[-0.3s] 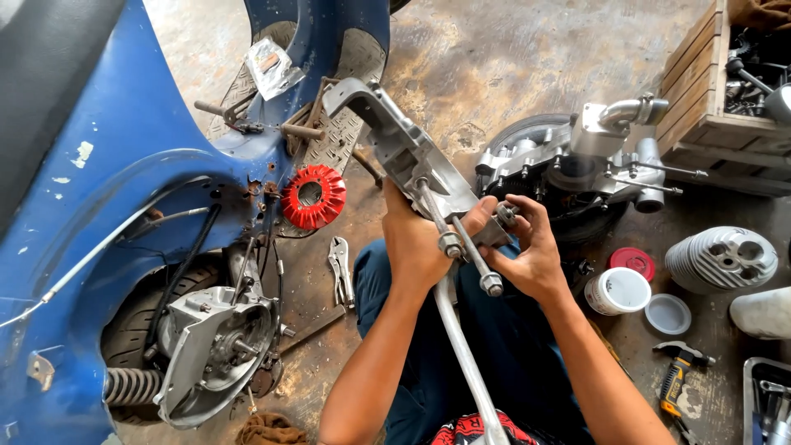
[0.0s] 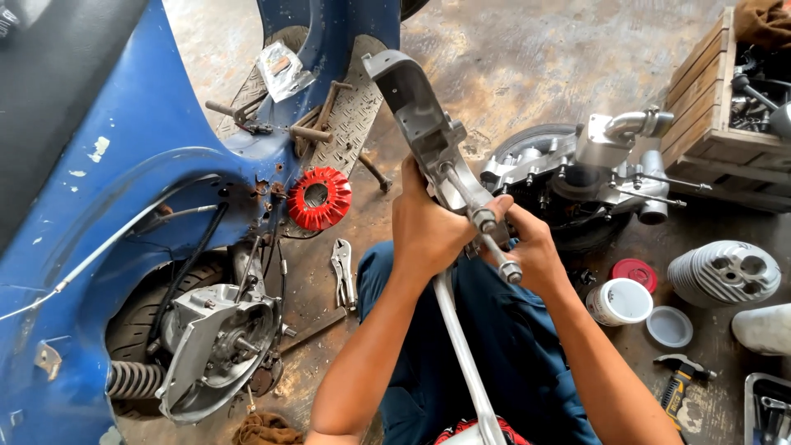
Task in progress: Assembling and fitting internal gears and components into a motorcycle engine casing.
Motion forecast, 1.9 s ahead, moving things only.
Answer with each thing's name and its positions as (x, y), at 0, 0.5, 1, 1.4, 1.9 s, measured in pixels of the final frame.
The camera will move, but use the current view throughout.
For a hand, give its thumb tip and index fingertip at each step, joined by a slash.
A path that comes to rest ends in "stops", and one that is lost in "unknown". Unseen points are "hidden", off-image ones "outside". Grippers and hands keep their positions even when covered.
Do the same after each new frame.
silver engine casing half with studs and kick-start lever: (442, 161) (435, 132) (438, 155) (433, 156) (424, 161)
left hand: (513, 205)/(434, 155) (490, 161)/(428, 116) (470, 213)/(421, 130) (464, 220)/(416, 135) (468, 229)/(417, 141)
right hand: (478, 240)/(487, 210) (451, 222)/(462, 221) (456, 238)/(464, 241) (450, 241)/(459, 225) (448, 237)/(472, 207)

